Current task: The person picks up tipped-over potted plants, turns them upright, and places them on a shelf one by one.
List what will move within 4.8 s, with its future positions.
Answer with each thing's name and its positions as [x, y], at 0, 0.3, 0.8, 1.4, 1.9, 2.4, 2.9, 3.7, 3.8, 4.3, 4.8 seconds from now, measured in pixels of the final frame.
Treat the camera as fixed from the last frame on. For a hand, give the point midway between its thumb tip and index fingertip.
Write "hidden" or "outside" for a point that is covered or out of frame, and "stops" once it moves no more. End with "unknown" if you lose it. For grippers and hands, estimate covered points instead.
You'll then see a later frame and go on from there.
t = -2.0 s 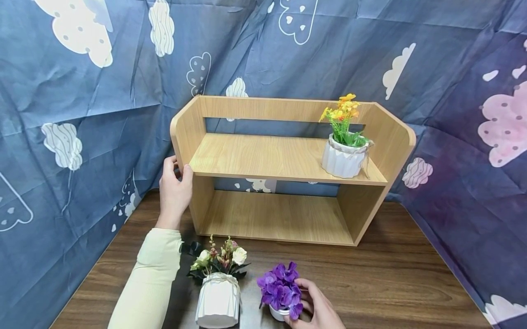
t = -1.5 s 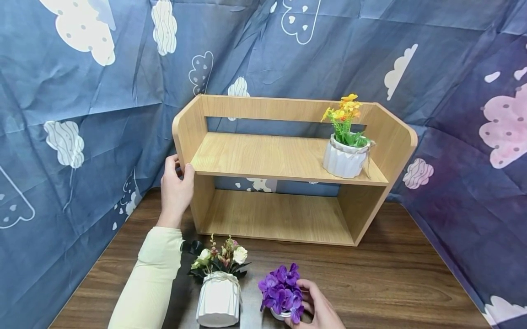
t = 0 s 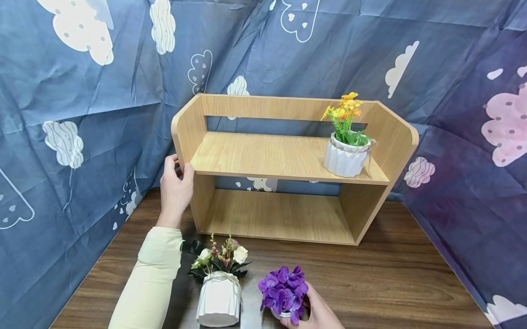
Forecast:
purple flowers in small white pot: [282, 294] [283, 294] [284, 290] [288, 276] [291, 261] [293, 251] [293, 235] [297, 207] [296, 205] [292, 191] [291, 174]
right hand: [293, 301] [292, 301] [294, 298] [296, 281] [298, 268] [301, 257] [301, 242] [308, 214] [307, 211] [304, 197] [302, 179]

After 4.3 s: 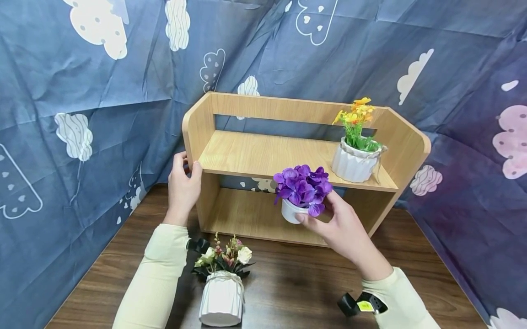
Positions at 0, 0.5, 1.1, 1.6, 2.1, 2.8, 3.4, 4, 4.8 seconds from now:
purple flowers in small white pot: [301, 194] [300, 176] [299, 158] [296, 153] [294, 149] stops
right hand: [312, 200] [312, 182] [309, 166] [306, 159] [304, 156] [305, 155] [307, 154] [317, 158] [314, 186]

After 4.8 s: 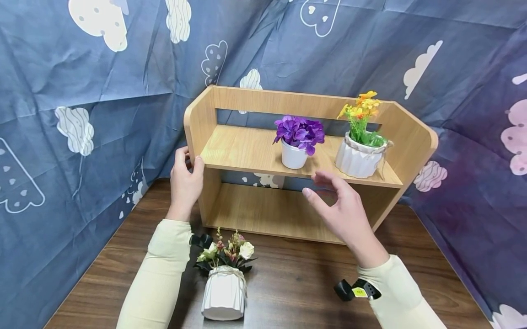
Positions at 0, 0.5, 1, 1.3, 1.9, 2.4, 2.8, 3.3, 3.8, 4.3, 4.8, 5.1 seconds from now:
right hand: [317, 182] [311, 193] [304, 203] [300, 210] [291, 224] [284, 234] [277, 242] [269, 253] [261, 263] [254, 269] [248, 277] [243, 282]

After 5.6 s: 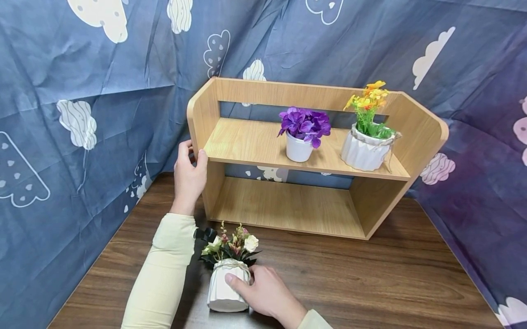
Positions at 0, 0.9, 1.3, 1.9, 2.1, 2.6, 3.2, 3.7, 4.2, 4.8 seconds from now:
pink and white roses in ribbed white pot: [229, 269] [229, 269] [229, 269] [235, 262] [236, 263] [235, 265] [234, 269] [236, 274] [239, 280] [239, 280]
right hand: [245, 280] [241, 287] [244, 285] [252, 273] [252, 274] [253, 280] [254, 285] [257, 289] [258, 288] [251, 289]

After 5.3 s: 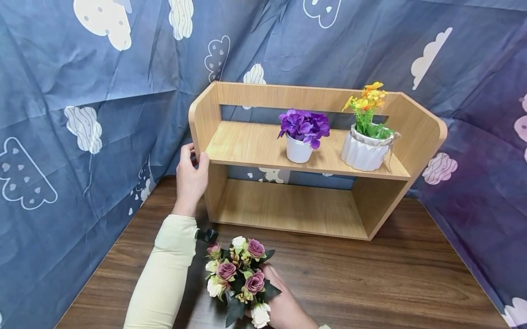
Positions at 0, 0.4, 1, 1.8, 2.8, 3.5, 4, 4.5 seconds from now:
pink and white roses in ribbed white pot: [241, 281] [245, 275] [256, 258] [259, 228] [249, 186] [245, 158] [243, 142] [241, 134]
right hand: [256, 289] [260, 287] [270, 270] [274, 239] [264, 200] [259, 172] [254, 157] [249, 145]

